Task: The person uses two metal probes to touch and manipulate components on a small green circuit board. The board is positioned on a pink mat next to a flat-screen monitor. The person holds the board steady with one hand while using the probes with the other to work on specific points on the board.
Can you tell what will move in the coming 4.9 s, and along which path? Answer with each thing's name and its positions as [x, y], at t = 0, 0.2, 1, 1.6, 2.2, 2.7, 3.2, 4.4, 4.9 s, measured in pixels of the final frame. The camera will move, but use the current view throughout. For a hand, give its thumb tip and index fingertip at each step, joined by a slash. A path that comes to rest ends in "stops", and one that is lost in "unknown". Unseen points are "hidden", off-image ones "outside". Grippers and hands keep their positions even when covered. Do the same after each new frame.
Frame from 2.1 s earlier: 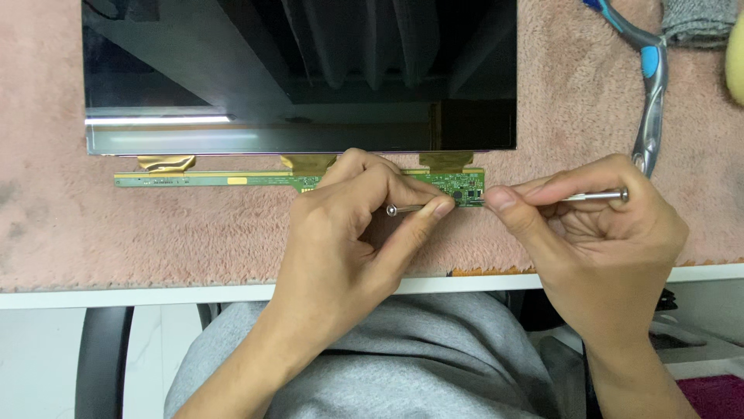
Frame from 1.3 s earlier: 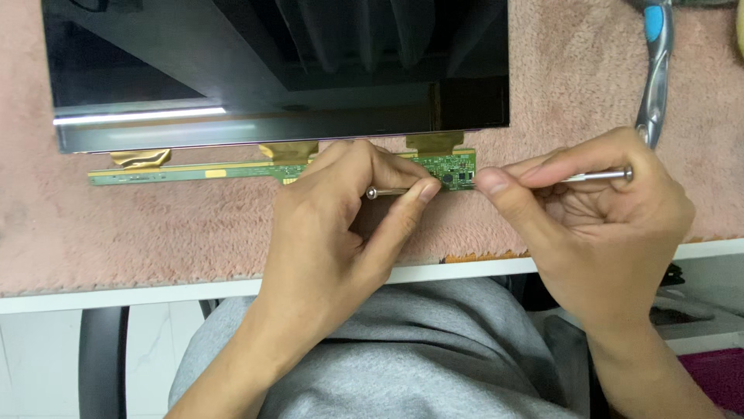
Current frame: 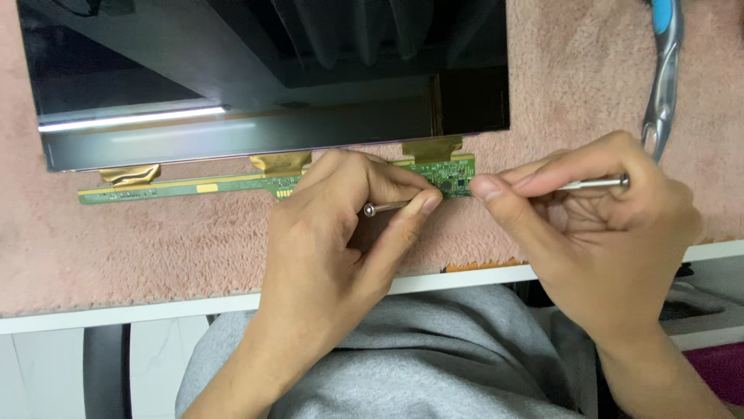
thin silver metal probe: [563, 187] [560, 187] [574, 175] [555, 176] [545, 176] [557, 191] [556, 189] [569, 187] [562, 187]
left hand: [431, 199]/[410, 219] [431, 201]/[411, 218] [442, 224]/[418, 237] [433, 214]/[410, 225] [425, 207]/[408, 218] [427, 207]/[398, 228] [429, 210]/[407, 228] [430, 208]/[406, 227] [429, 207]/[414, 224]
right hand: [482, 169]/[523, 185] [482, 178]/[522, 189] [494, 184]/[531, 192] [484, 182]/[520, 191] [477, 178]/[507, 184] [483, 189]/[521, 198] [483, 185]/[516, 193] [493, 183]/[529, 193] [489, 184]/[523, 192]

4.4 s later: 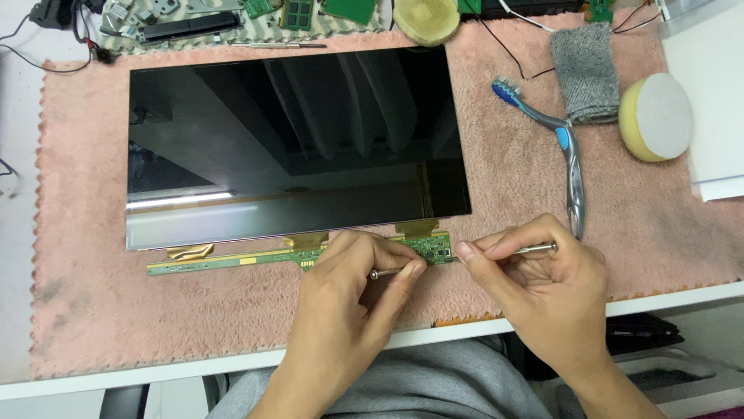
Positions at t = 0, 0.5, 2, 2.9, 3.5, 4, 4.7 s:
thin silver metal probe: [517, 251] [513, 251] [516, 248] [510, 248] [513, 241] [509, 241] [503, 238]

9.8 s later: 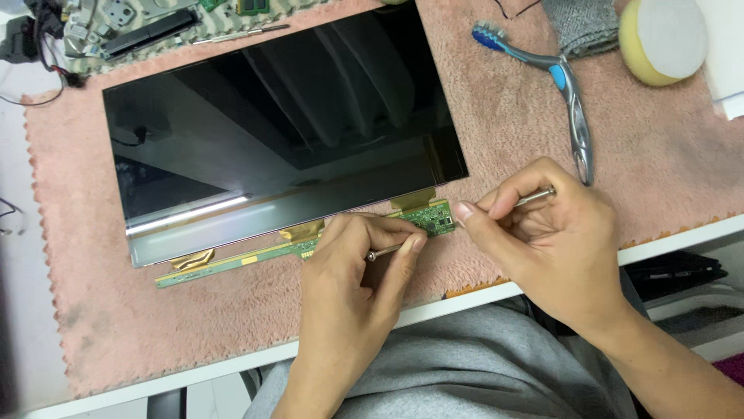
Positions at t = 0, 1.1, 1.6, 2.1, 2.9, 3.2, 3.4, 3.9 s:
thin silver metal probe: [388, 250] [387, 250] [385, 246] [382, 240] [379, 240] stops
thin silver metal probe: [513, 205] [516, 207] [530, 187] [503, 194] [505, 189] [500, 187] [491, 194] [484, 199]
left hand: [416, 240]/[403, 258] [414, 239]/[398, 259] [410, 240]/[401, 251] [406, 232]/[396, 246] [404, 233]/[397, 241] [396, 232]/[389, 243] stops
right hand: [461, 215]/[495, 217] [459, 215]/[493, 218] [476, 200]/[514, 196] [460, 207]/[493, 191] [464, 198]/[502, 187] [459, 196]/[498, 176] [452, 203]/[491, 181] [450, 206]/[488, 200]

